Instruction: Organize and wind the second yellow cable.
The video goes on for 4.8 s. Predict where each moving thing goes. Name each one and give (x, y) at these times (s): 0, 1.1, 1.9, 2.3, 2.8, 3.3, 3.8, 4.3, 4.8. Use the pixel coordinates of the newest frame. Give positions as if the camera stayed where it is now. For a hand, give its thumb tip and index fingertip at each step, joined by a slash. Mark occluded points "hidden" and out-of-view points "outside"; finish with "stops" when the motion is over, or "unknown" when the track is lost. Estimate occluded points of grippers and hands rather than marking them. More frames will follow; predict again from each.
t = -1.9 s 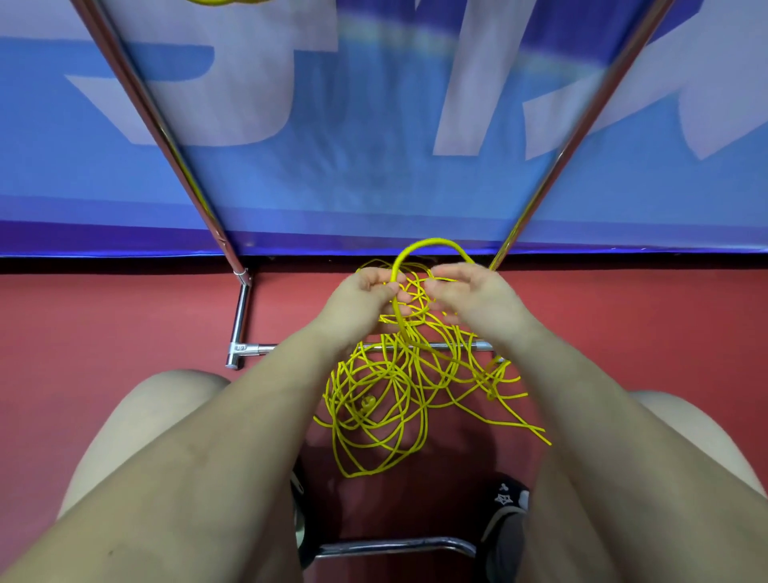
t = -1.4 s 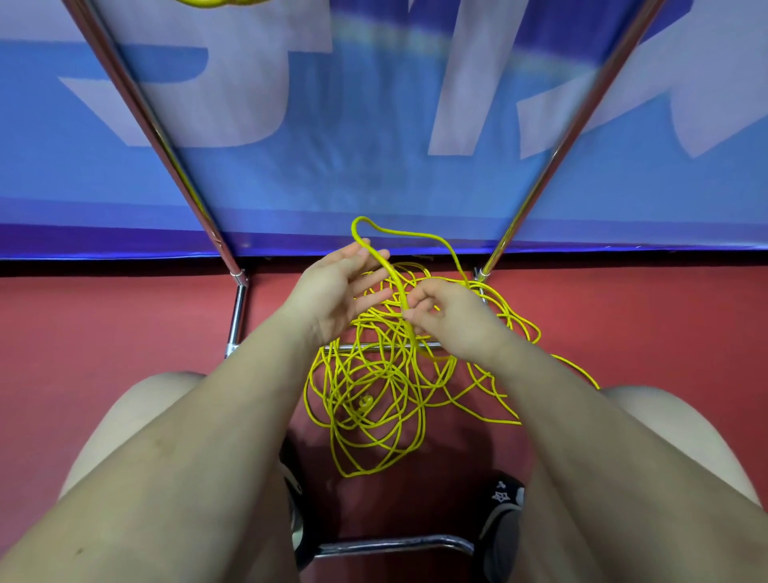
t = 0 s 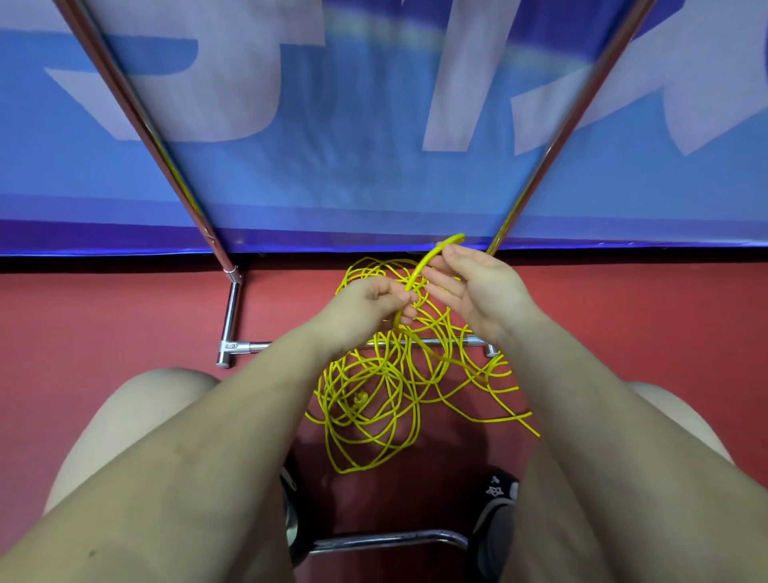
left hand: (409, 291)/(414, 301) (408, 298)/(414, 297) (385, 265)/(399, 271) (400, 286)/(404, 293) (359, 244)/(367, 252) (406, 296)/(413, 306) (359, 246)/(376, 250) (404, 295)/(403, 290) (373, 246)/(371, 246)
right hand: (441, 251)/(435, 247) (440, 250)/(438, 255) (405, 275)/(409, 278) (431, 253)/(430, 254) (394, 318)/(400, 309) (440, 249)/(439, 253) (394, 318)/(402, 321) (436, 254)/(428, 258) (397, 331)/(395, 310)

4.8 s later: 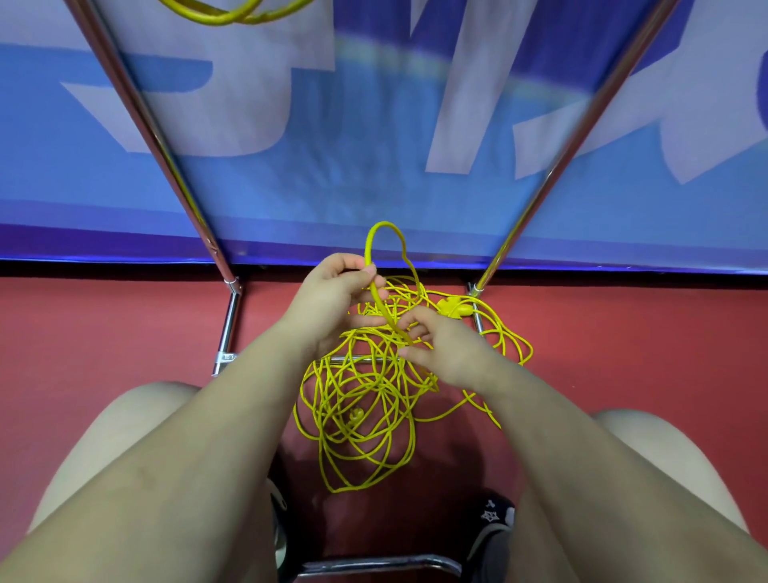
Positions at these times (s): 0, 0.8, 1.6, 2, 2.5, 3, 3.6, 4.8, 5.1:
left hand: (375, 265)/(373, 265) (406, 311)/(404, 318) (412, 308)/(423, 312) (370, 266)/(384, 275) (400, 291)/(425, 312) (363, 268)/(378, 276) (394, 288)/(406, 299) (409, 317)/(420, 327) (399, 315)/(407, 315)
right hand: (396, 350)/(395, 328) (440, 269)/(426, 268) (448, 269)/(433, 271) (405, 343)/(403, 326) (428, 282)/(423, 287) (385, 374)/(386, 353) (422, 282)/(426, 282) (444, 274)/(445, 278) (435, 277)/(433, 275)

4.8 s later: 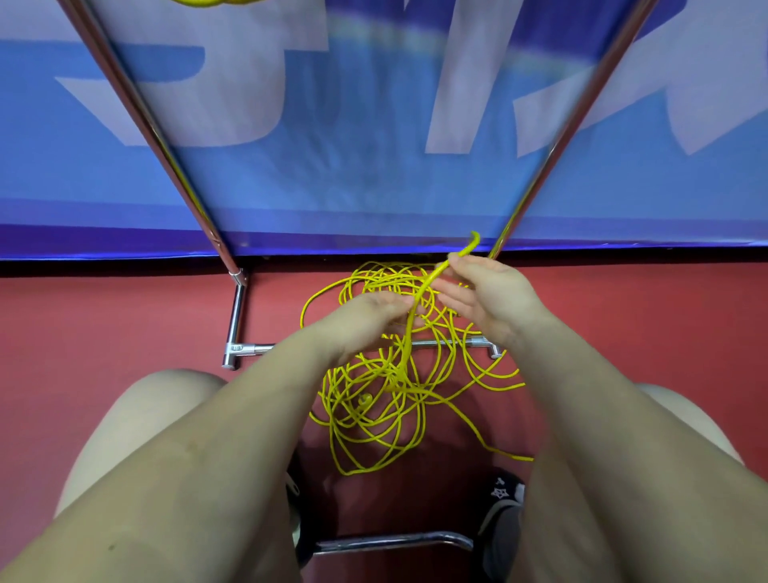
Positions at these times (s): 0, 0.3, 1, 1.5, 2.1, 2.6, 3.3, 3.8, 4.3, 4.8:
left hand: (413, 299)/(424, 309) (402, 298)/(411, 297) (378, 262)/(384, 253) (403, 294)/(404, 292) (374, 254)/(382, 255) (399, 294)/(410, 300) (425, 336)/(434, 342) (392, 291)/(401, 287) (347, 245)/(351, 247) (397, 262)/(412, 274)
right hand: (447, 255)/(447, 259) (438, 258)/(435, 257) (403, 291)/(409, 295) (429, 265)/(424, 262) (406, 308)/(415, 299) (425, 273)/(423, 271) (437, 271)/(437, 269) (422, 274)/(425, 262) (409, 304)/(421, 286) (420, 271)/(421, 274)

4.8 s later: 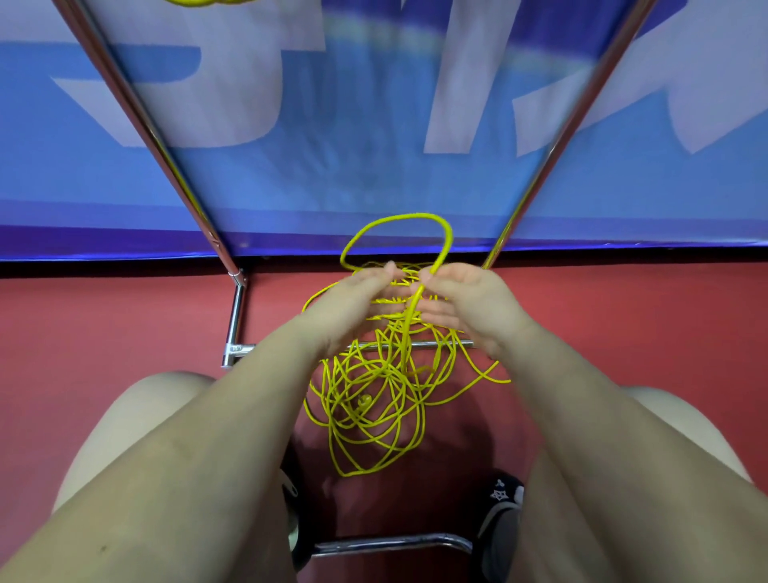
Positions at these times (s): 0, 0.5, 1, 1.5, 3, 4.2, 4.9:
left hand: (394, 263)/(409, 276) (374, 270)/(386, 274) (342, 241)/(361, 239) (397, 287)/(407, 295) (386, 280)/(395, 291) (378, 265)/(392, 267) (390, 291)/(385, 304)
right hand: (418, 273)/(419, 276) (402, 345)/(404, 319) (404, 295)/(411, 305) (467, 246)/(460, 244) (431, 266)/(426, 258) (411, 296)/(400, 302) (412, 284)/(418, 298)

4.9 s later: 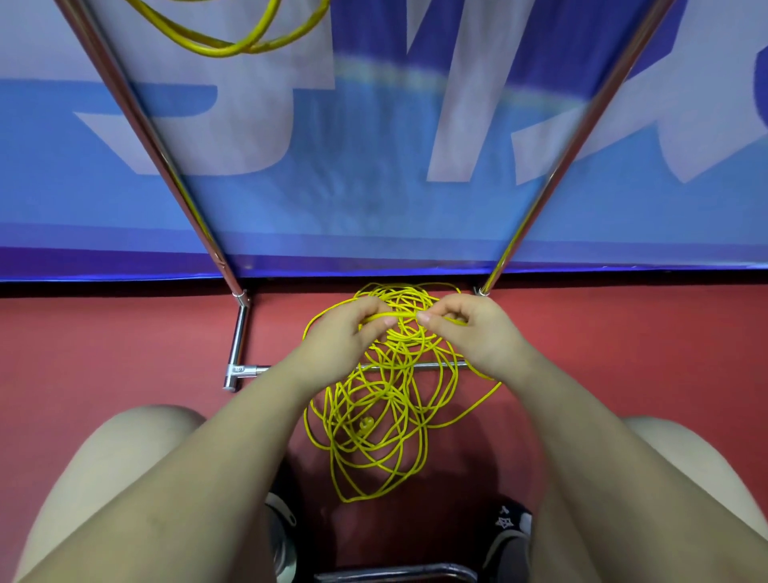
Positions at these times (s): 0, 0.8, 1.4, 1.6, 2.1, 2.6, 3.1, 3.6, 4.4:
left hand: (396, 317)/(392, 330) (376, 295)/(375, 312) (420, 356)/(420, 339) (427, 359)/(427, 341) (375, 286)/(391, 289) (389, 309)/(397, 278) (407, 307)/(410, 310) (381, 281)/(392, 273) (364, 271)/(370, 274)
right hand: (417, 310)/(423, 324) (427, 310)/(428, 340) (443, 288)/(437, 289) (449, 280)/(445, 278) (404, 354)/(403, 326) (419, 293)/(419, 297) (424, 294)/(421, 289) (416, 318)/(421, 319) (409, 365)/(417, 355)

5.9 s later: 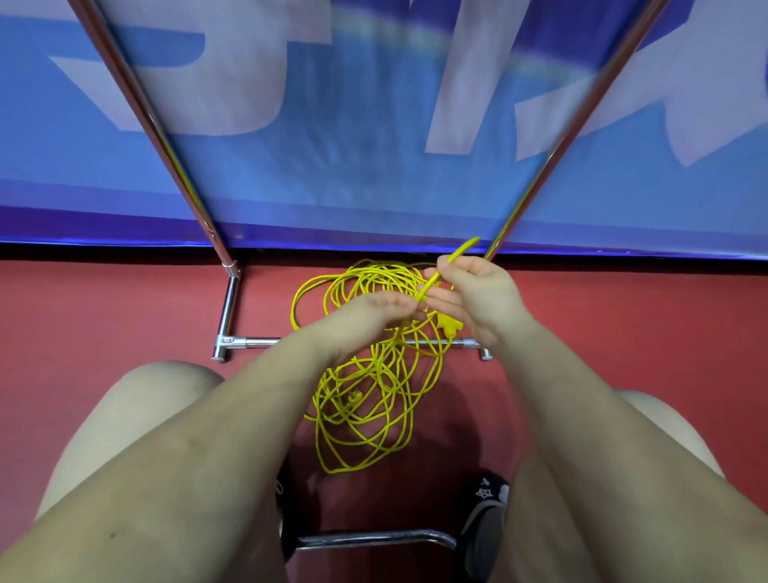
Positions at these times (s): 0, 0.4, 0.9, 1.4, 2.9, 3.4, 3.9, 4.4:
long yellow extension cable: (377, 358) (376, 355) (376, 356) (378, 355) (378, 356) (378, 355) (381, 363) (359, 413)
left hand: (414, 304)/(427, 305) (373, 259)/(383, 257) (398, 281)/(402, 263) (395, 293)/(406, 294) (415, 289)/(415, 311) (414, 294)/(416, 318) (385, 281)/(372, 317) (235, 147)/(265, 192)
right hand: (436, 260)/(432, 262) (402, 325)/(399, 309) (426, 261)/(429, 269) (399, 308)/(398, 299) (413, 277)/(419, 293) (438, 259)/(448, 239) (414, 308)/(438, 330) (475, 294)/(478, 307)

